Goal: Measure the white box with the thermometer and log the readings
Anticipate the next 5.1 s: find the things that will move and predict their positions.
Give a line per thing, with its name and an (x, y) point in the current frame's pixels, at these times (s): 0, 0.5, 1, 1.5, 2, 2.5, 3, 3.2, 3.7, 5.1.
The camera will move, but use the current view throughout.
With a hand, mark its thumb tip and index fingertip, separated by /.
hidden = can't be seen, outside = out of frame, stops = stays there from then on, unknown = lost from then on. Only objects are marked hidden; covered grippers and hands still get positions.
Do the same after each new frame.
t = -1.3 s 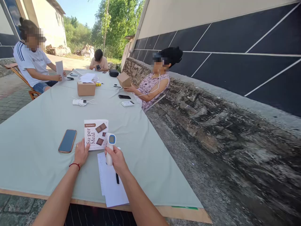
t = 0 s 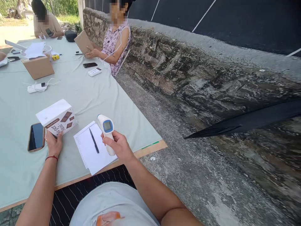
white Super Meal box: (57, 119) (63, 123) stops
white and blue infrared thermometer: (107, 131) (118, 127) (118, 135) stops
black pen: (94, 141) (94, 141) (97, 148) (91, 144) (95, 147) (95, 147) (96, 147) (96, 146) (96, 146) (99, 145)
left hand: (61, 132)/(53, 127) (83, 159)/(78, 149) (91, 163)/(89, 154) stops
right hand: (102, 136)/(101, 135) (117, 131)/(120, 125) (98, 139)/(95, 136) (90, 143)/(88, 146) (89, 149)/(90, 150) stops

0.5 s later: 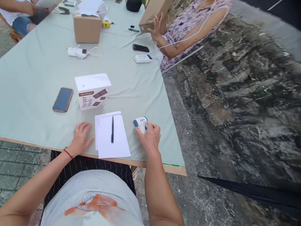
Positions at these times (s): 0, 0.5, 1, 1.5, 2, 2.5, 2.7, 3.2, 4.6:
white and blue infrared thermometer: (142, 124) (140, 131) stops
left hand: (93, 136)/(92, 125) (99, 142)/(100, 134) stops
right hand: (137, 128)/(143, 123) (115, 125)/(112, 121) (108, 125)/(104, 127) (103, 130)/(103, 131) stops

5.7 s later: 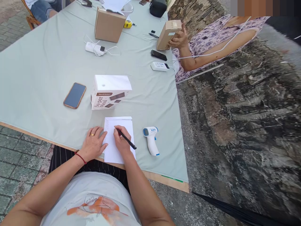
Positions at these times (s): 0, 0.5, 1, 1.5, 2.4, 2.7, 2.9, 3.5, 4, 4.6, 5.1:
white Super Meal box: (111, 92) (111, 92) (104, 90) (105, 94) (105, 95) (104, 94) (103, 91) (105, 86) (104, 87) (102, 87) (105, 88)
white and blue infrared thermometer: (151, 139) (151, 139) (143, 126) (111, 115) (110, 116) (111, 116) (118, 120) (145, 133) (144, 122) (147, 128) (147, 138)
black pen: (126, 138) (122, 126) (122, 126) (122, 126) (122, 126) (122, 126) (122, 126) (122, 126) (122, 126) (122, 126) (125, 135)
left hand: (106, 143)/(107, 133) (96, 112)/(88, 98) (91, 99)/(90, 94) (93, 101)/(93, 98) (94, 102)/(93, 99) (93, 101)/(92, 98) (92, 99)/(92, 96) (92, 95)/(90, 91) (95, 99)/(87, 87) (93, 102)/(87, 90) (93, 105)/(87, 111)
right hand: (116, 130)/(114, 128) (132, 132)/(128, 125) (139, 131)/(138, 132) (108, 117)/(108, 121) (107, 118)/(106, 122) (107, 118)/(106, 122) (113, 121)/(109, 122) (132, 135)/(126, 128) (135, 128)/(137, 123) (139, 131)/(143, 129) (122, 131)/(118, 123)

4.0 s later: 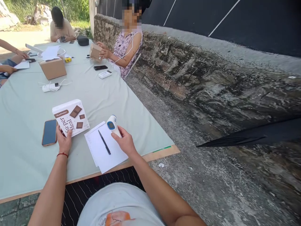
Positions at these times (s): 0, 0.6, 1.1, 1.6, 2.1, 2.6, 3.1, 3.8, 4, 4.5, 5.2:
white and blue infrared thermometer: (113, 127) (123, 128) (127, 136) stops
black pen: (104, 143) (104, 143) (105, 145) (100, 155) (100, 150) (98, 152) (96, 153) (95, 153) stops
left hand: (71, 129)/(61, 123) (73, 131)/(63, 126) (74, 134)/(71, 142) (92, 144)/(89, 136) (96, 146)/(89, 135) stops
right hand: (112, 134)/(114, 128) (121, 133)/(123, 129) (108, 141)/(103, 136) (102, 144)/(99, 142) (99, 147)/(100, 147) stops

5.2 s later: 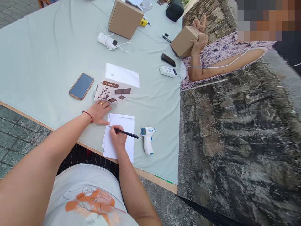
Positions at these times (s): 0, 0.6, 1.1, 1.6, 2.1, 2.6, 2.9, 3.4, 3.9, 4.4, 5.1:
white Super Meal box: (117, 84) (117, 84) (117, 84) (117, 84) (117, 84) (117, 84) (117, 82) (120, 86) (120, 89) stops
white and blue infrared thermometer: (148, 139) (148, 139) (148, 139) (148, 139) (148, 139) (148, 139) (148, 139) (148, 135) (131, 122) (125, 113) (124, 113)
left hand: (109, 124)/(109, 110) (109, 124)/(109, 111) (109, 124)/(109, 110) (109, 124)/(109, 110) (109, 124)/(109, 110) (106, 108)/(104, 105) (103, 101)/(98, 92) (107, 104)/(94, 82) (104, 96)/(101, 91) (108, 101)/(102, 93) (110, 105)/(103, 94)
right hand: (112, 129)/(111, 128) (114, 129)/(112, 128) (113, 129)/(112, 129) (114, 129)/(113, 128) (114, 129)/(113, 128) (130, 130)/(128, 124) (138, 134)/(138, 127) (141, 138)/(150, 137) (128, 127)/(125, 129) (124, 114)/(119, 117) (122, 114)/(118, 118)

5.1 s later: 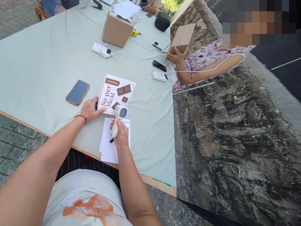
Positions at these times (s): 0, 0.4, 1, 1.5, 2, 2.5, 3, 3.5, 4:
white and blue infrared thermometer: (119, 118) (132, 128) (141, 136) (141, 141) stops
black pen: (112, 140) (112, 140) (112, 140) (120, 135) (128, 138) (122, 139) stops
left hand: (107, 109)/(100, 99) (104, 107)/(97, 94) (102, 107)/(96, 93) (100, 106)/(98, 94) (104, 113)/(97, 93) (103, 111)/(98, 96) stops
right hand: (118, 119)/(115, 123) (128, 132)/(126, 132) (135, 139)/(141, 136) (127, 135)/(123, 130) (120, 133)/(119, 132) (111, 133)/(110, 134) stops

